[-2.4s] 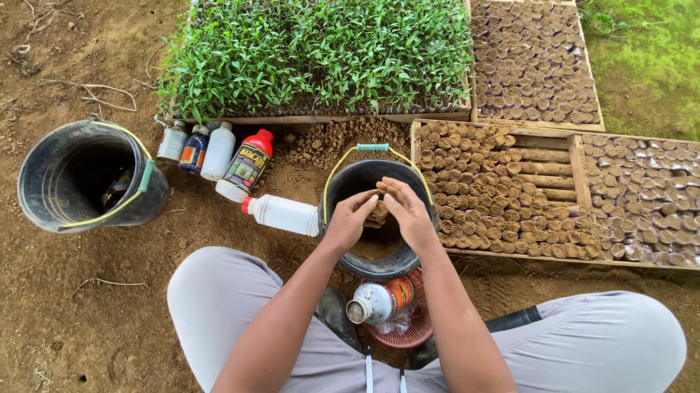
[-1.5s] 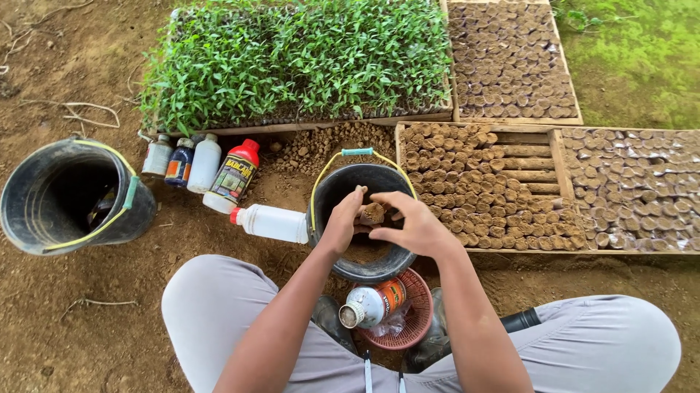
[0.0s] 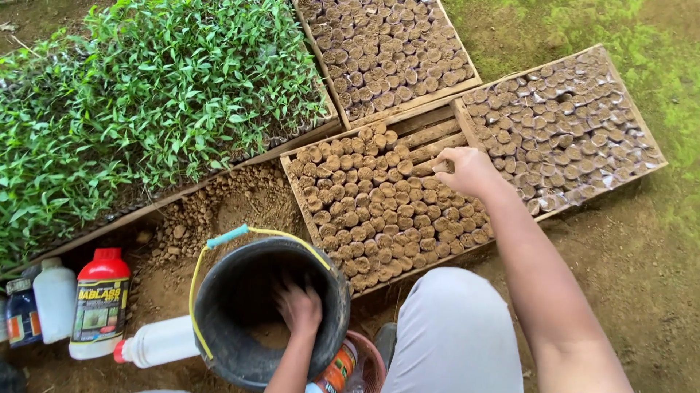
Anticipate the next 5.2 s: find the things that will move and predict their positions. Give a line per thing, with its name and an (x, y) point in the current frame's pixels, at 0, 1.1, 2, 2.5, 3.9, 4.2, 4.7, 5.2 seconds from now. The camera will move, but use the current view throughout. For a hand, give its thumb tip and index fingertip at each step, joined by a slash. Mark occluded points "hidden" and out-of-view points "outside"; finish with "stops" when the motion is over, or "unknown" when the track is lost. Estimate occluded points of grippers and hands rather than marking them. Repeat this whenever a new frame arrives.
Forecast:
small soil-filled seedling bag: (446, 166) (412, 134) (407, 129) stops
small clear plastic bag: hidden hidden hidden hidden (289, 279) (269, 273) (271, 273) (285, 275)
left hand: (309, 279)/(283, 271) (316, 291)/(288, 284) (318, 288)/(311, 291) (244, 318)/(230, 285) (289, 299)/(284, 292) (268, 285)/(266, 280) (266, 280)/(267, 278) (277, 287)/(278, 285)
right hand: (441, 174)/(443, 167) (404, 134)/(409, 135) (386, 174)/(388, 164) (312, 269)/(310, 264) (303, 279)/(307, 256) (329, 259)/(319, 262) (311, 260)/(311, 262) (299, 269)/(292, 276)

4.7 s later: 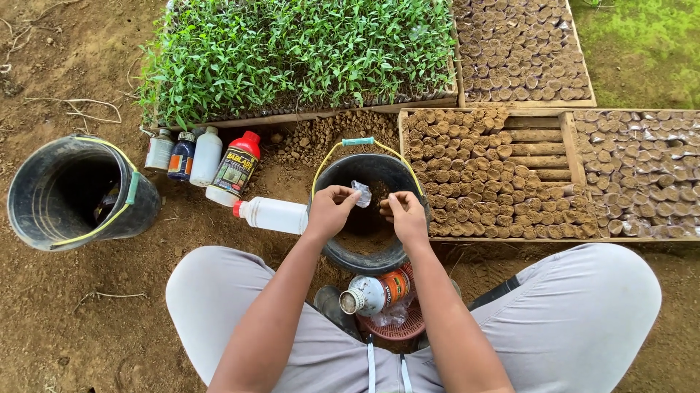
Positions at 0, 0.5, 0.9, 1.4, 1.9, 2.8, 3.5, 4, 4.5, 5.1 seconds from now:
small clear plastic bag: (361, 193) (374, 195) (388, 196) (376, 211) (384, 204) (392, 203) (391, 205) (387, 205) (369, 198) (346, 190)
left hand: (356, 196)/(356, 197) (368, 199)/(367, 200) (389, 217)/(385, 204) (368, 208)/(377, 195) (366, 201)/(370, 192) (390, 236)/(392, 217) (390, 238)/(394, 214) (392, 238)/(389, 216) (373, 229)/(369, 211) (353, 223)/(347, 201)
right hand: (392, 196)/(390, 199) (384, 195)/(377, 200) (395, 191)/(391, 199) (381, 203)/(379, 210) (396, 193)/(390, 200) (399, 190)/(395, 197) (396, 193)/(392, 198) (392, 193)/(388, 198) (377, 200)/(378, 193) (344, 229)/(347, 211)

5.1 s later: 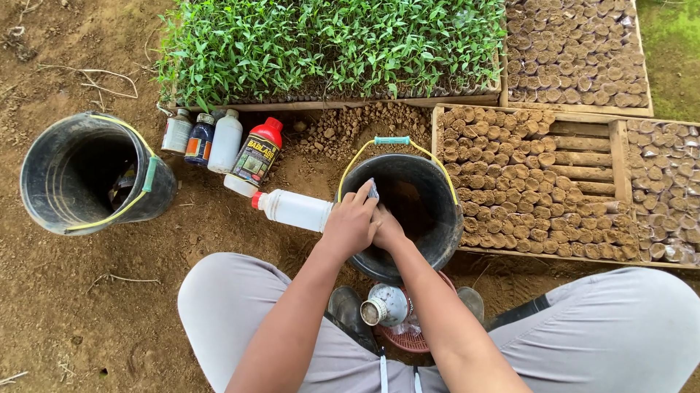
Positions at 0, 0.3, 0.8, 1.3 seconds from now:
small clear plastic bag: (372, 190) (373, 191) (379, 195) (391, 212)
left hand: (377, 225)/(372, 201) (375, 228)/(370, 203) (373, 234)/(376, 207) (380, 247)/(390, 221)
right hand: (364, 226)/(367, 207) (363, 240)/(365, 233) (373, 254)/(369, 246) (442, 185)/(417, 195)

